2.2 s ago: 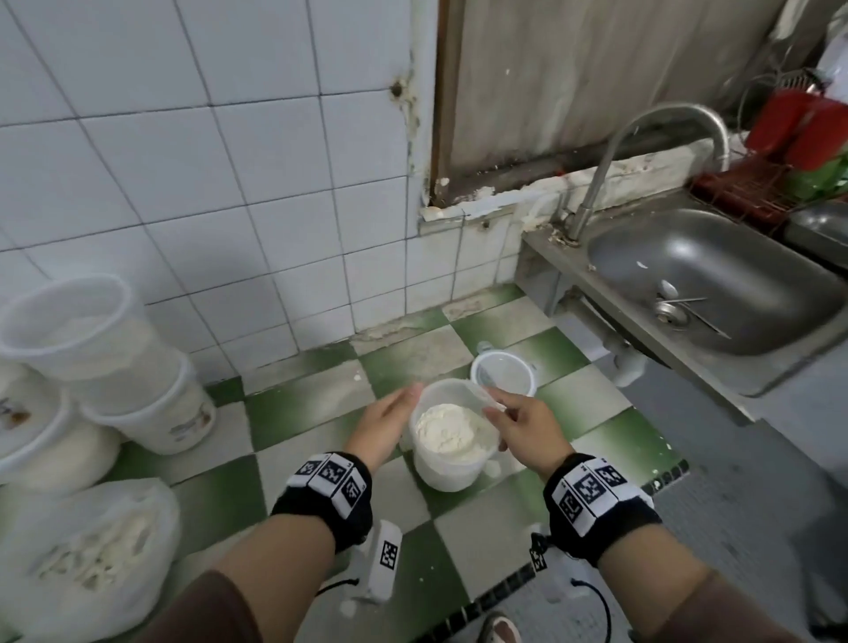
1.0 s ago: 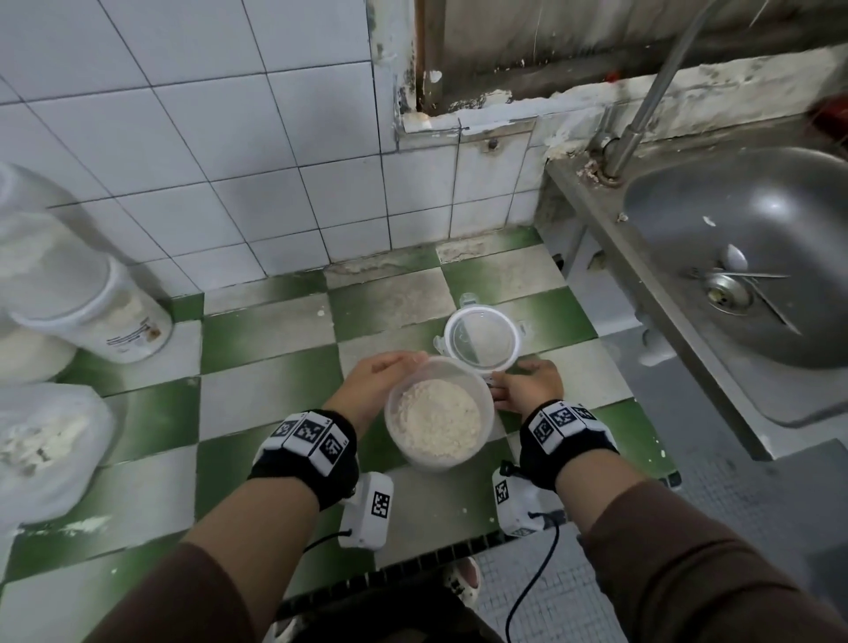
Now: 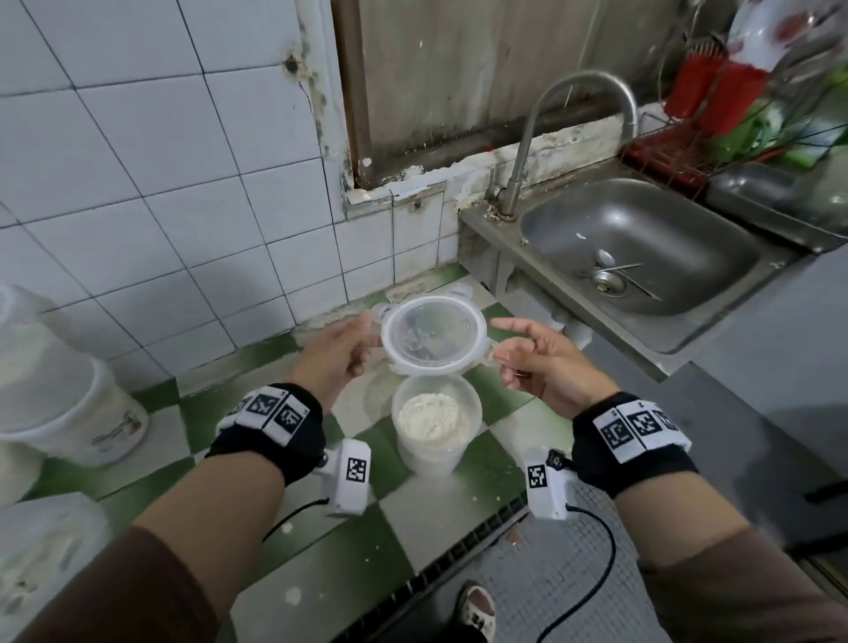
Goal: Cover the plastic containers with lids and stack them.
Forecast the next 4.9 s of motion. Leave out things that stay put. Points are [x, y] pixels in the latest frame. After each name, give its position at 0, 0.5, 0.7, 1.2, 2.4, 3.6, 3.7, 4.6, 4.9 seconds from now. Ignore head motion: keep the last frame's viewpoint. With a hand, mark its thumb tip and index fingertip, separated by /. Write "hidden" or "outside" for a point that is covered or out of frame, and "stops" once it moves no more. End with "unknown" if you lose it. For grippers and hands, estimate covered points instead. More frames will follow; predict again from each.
clear plastic flour container: [435, 426] [435, 426] [435, 426] [435, 426] [433, 441] [408, 427] [402, 422] [220, 382] [188, 374]
round clear plastic lid: [433, 333] [431, 357] [433, 352] [437, 398] [436, 416] [409, 403] [401, 399] [202, 356] [168, 350]
left hand: [368, 318]/[380, 324] [368, 351]/[376, 353] [364, 347]/[379, 347] [388, 391]/[387, 382] [396, 404]/[384, 405] [368, 396]/[376, 386] [362, 406]/[357, 394] [175, 382]/[164, 385] [157, 380]/[132, 387]
right hand: [496, 358]/[488, 326] [497, 375]/[488, 364] [504, 360]/[496, 365] [474, 403]/[489, 374] [476, 413]/[484, 425] [437, 426]/[443, 415] [430, 422]/[437, 409] [227, 383]/[242, 360] [191, 382]/[212, 350]

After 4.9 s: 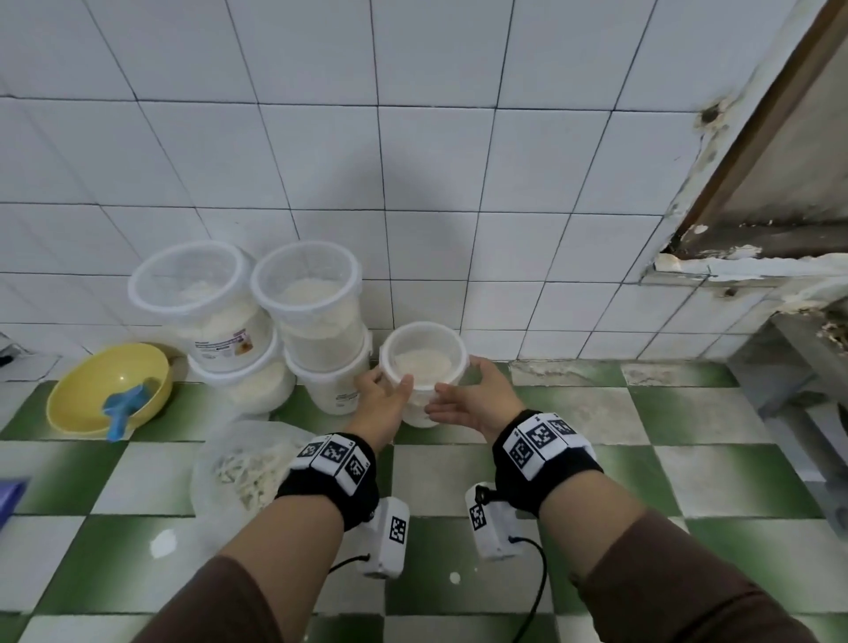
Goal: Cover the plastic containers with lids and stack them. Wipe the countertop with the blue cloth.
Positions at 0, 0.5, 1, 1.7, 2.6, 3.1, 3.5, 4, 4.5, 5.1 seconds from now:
white plastic bag of scraps: [252, 475] [252, 475] [252, 475] [252, 475] [231, 524] outside outside outside stops
blue cloth: [8, 499] [8, 499] [8, 499] [8, 499] [8, 499] [8, 499] [8, 499] [8, 499] [8, 499] outside
left hand: [407, 378]/[380, 369] [404, 368]/[378, 361] [406, 385]/[377, 380] [281, 601]/[292, 608] [61, 604]/[55, 598] outside outside outside outside outside
right hand: [435, 396]/[454, 367] [433, 385]/[453, 351] [435, 392]/[465, 371] [382, 548]/[384, 553] [216, 554]/[208, 508] outside outside outside outside outside

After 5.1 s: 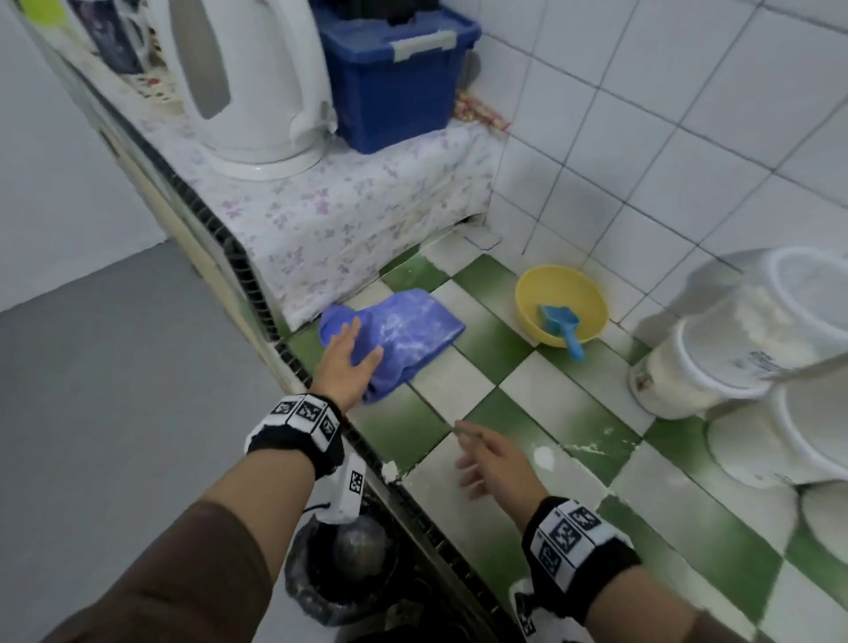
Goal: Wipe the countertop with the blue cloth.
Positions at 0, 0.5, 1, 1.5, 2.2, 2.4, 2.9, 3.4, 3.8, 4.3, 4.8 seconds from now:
blue cloth: [395, 337] [461, 384] [454, 421] [488, 436] [734, 637] [728, 631] [663, 562] [549, 511] [442, 489] [397, 492] [655, 549]
left hand: [378, 351]/[356, 321] [445, 438]/[450, 386] [419, 438]/[412, 391] [418, 445]/[414, 406] [450, 455]/[446, 411] [449, 456]/[445, 414] [455, 458]/[445, 413] [417, 422]/[419, 389] [392, 405]/[399, 377] [386, 397]/[395, 370] [418, 400]/[421, 371]
right hand: [462, 440]/[452, 428] [502, 420]/[499, 402] [456, 470]/[458, 401] [497, 437]/[498, 426] outside/[787, 630] outside/[760, 616] [654, 573]/[683, 544] [537, 528]/[564, 496] [434, 516]/[448, 480] [407, 529]/[401, 494] [666, 558]/[699, 539]

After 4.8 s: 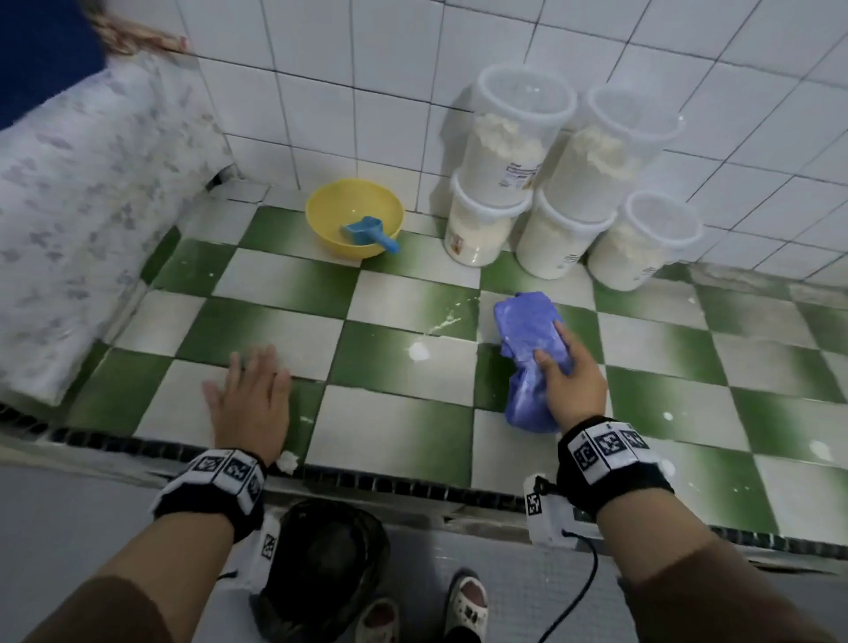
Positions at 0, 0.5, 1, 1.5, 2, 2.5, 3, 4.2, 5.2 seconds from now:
blue cloth: [533, 355] [537, 324] [448, 324] [353, 388] [273, 539] [517, 381] [533, 334] [704, 379] [520, 320]
left hand: [280, 375]/[266, 348] [292, 371]/[276, 344] [294, 372]/[277, 345] [245, 370]/[244, 344] [194, 392]/[195, 362] [289, 374]/[282, 348] [369, 382]/[347, 348] [506, 398]/[475, 362] [357, 370]/[330, 346]
right hand: [540, 353]/[551, 325] [535, 330]/[544, 307] [453, 334]/[453, 302] [366, 408]/[349, 377] [293, 564]/[270, 541] [533, 387]/[537, 353] [521, 343]/[538, 314] [694, 386]/[706, 364] [521, 332]/[522, 303]

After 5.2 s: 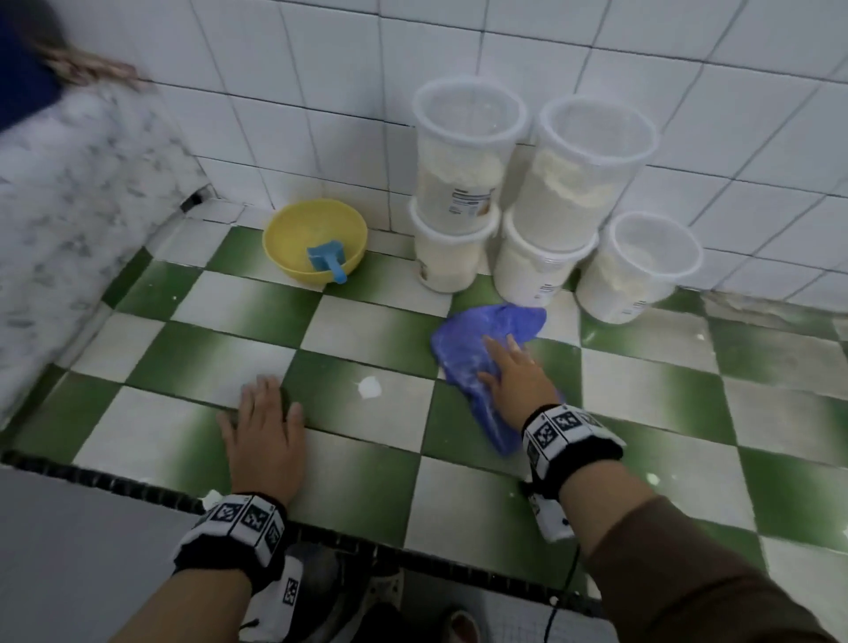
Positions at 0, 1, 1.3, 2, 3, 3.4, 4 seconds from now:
blue cloth: [482, 358] [201, 326] [154, 311] [213, 376] [230, 378] [217, 378] [175, 262]
left hand: [292, 409]/[269, 381] [93, 406]/[76, 389] [80, 409]/[54, 389] [142, 357]/[152, 332] [140, 352]/[135, 373] [173, 373]/[168, 380] [123, 254]/[136, 267]
right hand: [481, 372]/[487, 338] [208, 341]/[200, 310] [163, 328]/[150, 302] [269, 347]/[275, 322] [288, 320]/[302, 322] [260, 347]/[284, 342] [218, 262]/[232, 259]

